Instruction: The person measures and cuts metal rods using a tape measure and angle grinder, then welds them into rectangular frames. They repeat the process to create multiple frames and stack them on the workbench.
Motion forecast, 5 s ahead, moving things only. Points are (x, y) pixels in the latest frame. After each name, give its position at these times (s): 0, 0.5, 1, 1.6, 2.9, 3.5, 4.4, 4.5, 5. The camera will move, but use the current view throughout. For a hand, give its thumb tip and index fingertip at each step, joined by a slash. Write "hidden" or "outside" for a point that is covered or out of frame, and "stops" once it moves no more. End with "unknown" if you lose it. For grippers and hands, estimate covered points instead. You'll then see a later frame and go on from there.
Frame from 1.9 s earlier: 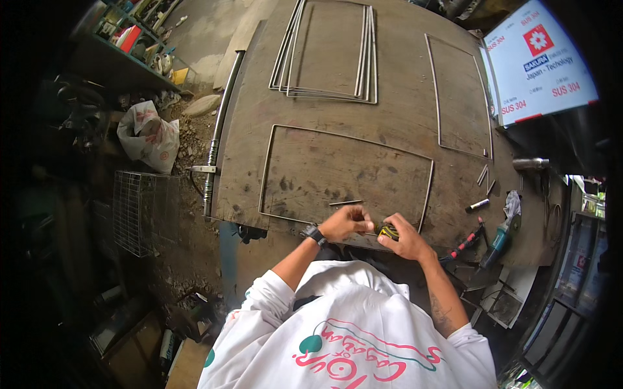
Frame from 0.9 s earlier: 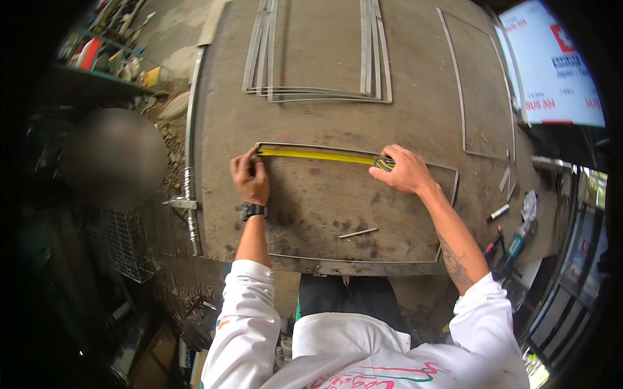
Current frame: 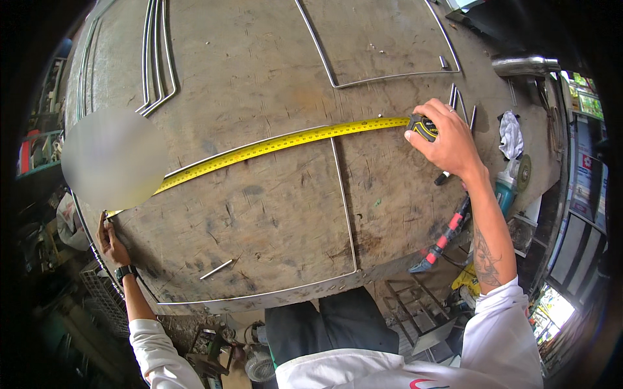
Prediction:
yellow and black tape measure: (422, 126) (420, 136) (424, 134) (427, 135) (431, 224) (423, 221) (395, 226) stops
left hand: (109, 224)/(102, 215) (106, 225)/(98, 214) (105, 227)/(99, 216) (105, 228)/(101, 217) (146, 290)/(140, 281) stops
right hand: (411, 134)/(419, 114) (408, 142)/(419, 118) (406, 140)/(419, 116) (407, 138)/(416, 116) (419, 238)/(423, 227) (422, 248)/(422, 231) (385, 253)/(397, 243) stops

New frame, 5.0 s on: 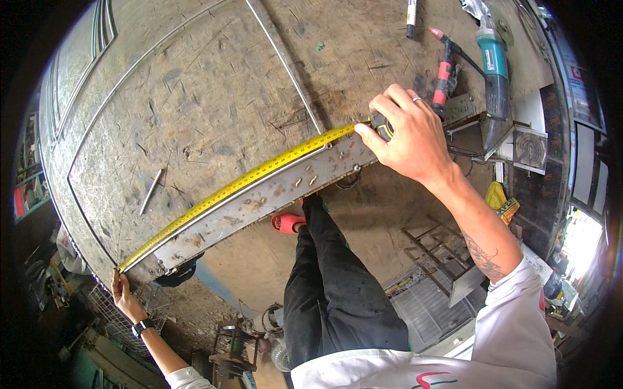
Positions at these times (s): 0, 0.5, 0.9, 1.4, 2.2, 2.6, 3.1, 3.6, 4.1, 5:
yellow and black tape measure: (381, 124) (383, 148) (405, 196) (362, 71) (367, 74) (375, 81) (380, 83) (385, 85) stops
rectangular metal rod frame: (185, 122) (185, 122) (185, 122) (170, 142) hidden (82, 43) (75, 45) hidden hidden hidden
left hand: (121, 276)/(115, 268) (129, 270)/(124, 263) (166, 240)/(158, 232) (116, 237)/(117, 243) (63, 150)/(68, 128) (86, 80)/(120, 71) (82, 249)/(95, 236) (61, 186)/(71, 169) (29, 216)/(29, 197) (54, 275)/(49, 236)
right hand: (364, 128)/(378, 111) (360, 154)/(375, 132) (370, 178)/(392, 154) (327, 76)/(347, 57) (363, 79)/(373, 78) (358, 89)/(365, 86) outside unknown

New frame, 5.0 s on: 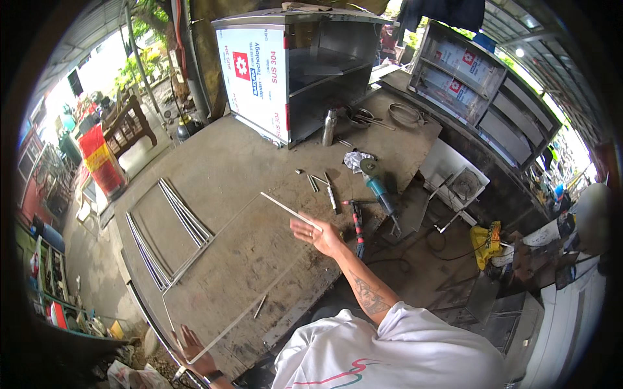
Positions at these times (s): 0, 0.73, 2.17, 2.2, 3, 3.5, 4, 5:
yellow and black tape measure: (333, 238) (333, 238) (320, 251) (319, 255) (288, 264) (284, 287) (286, 294) (292, 301)
rectangular metal rod frame: (243, 280) (254, 290) (260, 288) stops
left hand: (172, 350)/(171, 329) (231, 349)/(219, 342) (288, 300)/(286, 298) (293, 297)/(292, 295) (227, 322)/(231, 322) (246, 368)/(239, 369) (245, 357)/(235, 362) (244, 358)/(233, 360)
right hand: (311, 216)/(298, 213) (313, 273)/(313, 257) (316, 262)/(313, 250) (313, 265)/(309, 255) (299, 273)/(296, 263) (289, 296)/(286, 285) (290, 303)/(288, 291) (295, 308)/(292, 297)

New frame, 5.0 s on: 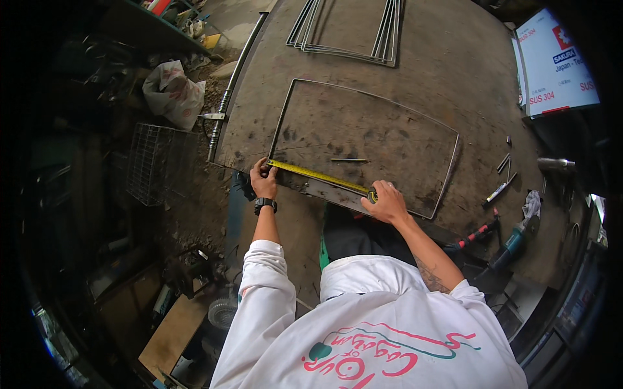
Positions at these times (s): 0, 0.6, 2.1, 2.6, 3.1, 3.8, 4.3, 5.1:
yellow and black tape measure: (373, 195) (371, 195) (453, 228) (445, 229) (446, 229) (446, 228) (447, 228) (472, 174)
left hand: (274, 167)/(264, 158) (275, 166)/(265, 159) (259, 162)/(257, 159) (255, 161)/(252, 158) (257, 163)/(253, 154) (257, 163)/(252, 155) (259, 163)/(253, 155) (280, 109)/(276, 101)
right hand: (364, 199)/(375, 189) (361, 200)/(373, 189) (443, 232)/(450, 220) (437, 232)/(446, 219) (438, 232)/(446, 219) (440, 232)/(447, 217) (440, 233)/(448, 219) (464, 188)/(468, 175)

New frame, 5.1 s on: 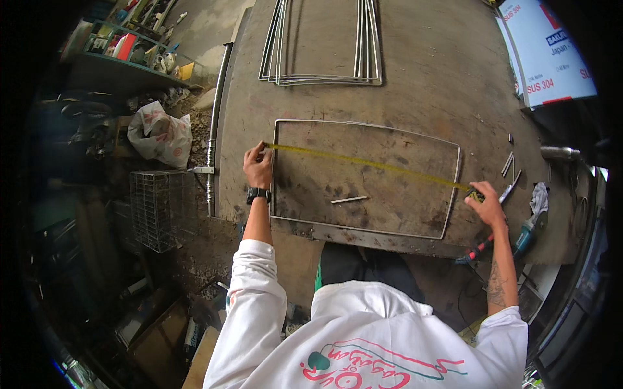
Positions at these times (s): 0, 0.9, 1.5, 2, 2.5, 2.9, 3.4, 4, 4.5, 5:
yellow and black tape measure: (477, 194) (493, 185) (492, 204) stops
rectangular metal rod frame: (365, 178) (361, 177) (355, 238) (373, 164) (368, 169) (368, 170) (367, 170) (366, 172) (364, 171) (350, 166)
left hand: (268, 151)/(262, 142) (248, 119)/(256, 123) (197, 191)/(208, 204) (264, 192)/(263, 179) (270, 206)/(265, 200) (267, 208)/(264, 207) (267, 206)/(265, 203) (261, 204)/(264, 200) (263, 208)/(260, 200) (245, 204)/(242, 199)
right hand: (469, 201)/(472, 185) (487, 183)/(492, 181) (455, 250)/(435, 260) (456, 192)/(455, 194) (449, 216)/(455, 210) (450, 222)/(453, 219) (448, 230)/(452, 224) (445, 231)/(451, 224) (447, 231)/(450, 229) (427, 232)/(430, 233)

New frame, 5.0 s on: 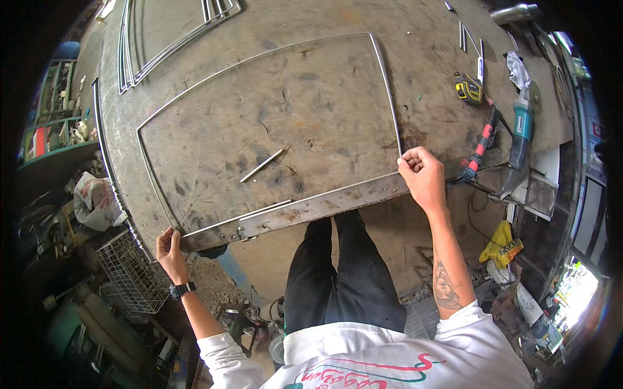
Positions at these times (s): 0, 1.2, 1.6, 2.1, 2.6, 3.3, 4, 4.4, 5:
yellow and black tape measure: (468, 88) (349, 233) (346, 205) (353, 183) (359, 189) (457, 153) stops
left hand: (174, 231)/(171, 228) (293, 249)/(296, 235) (213, 243)/(214, 236) (184, 231)/(180, 227) (184, 233)/(179, 227) (175, 237)/(171, 231) (173, 240)/(168, 232) (173, 239)/(169, 232) (176, 236)/(172, 230)
right hand: (400, 160)/(404, 160) (321, 267)/(309, 231) (318, 235)/(313, 200) (335, 201)/(339, 174) (347, 204)/(350, 177) (452, 162)/(448, 142) (446, 165)/(448, 133) (449, 161)/(451, 144) (446, 152)/(452, 142)

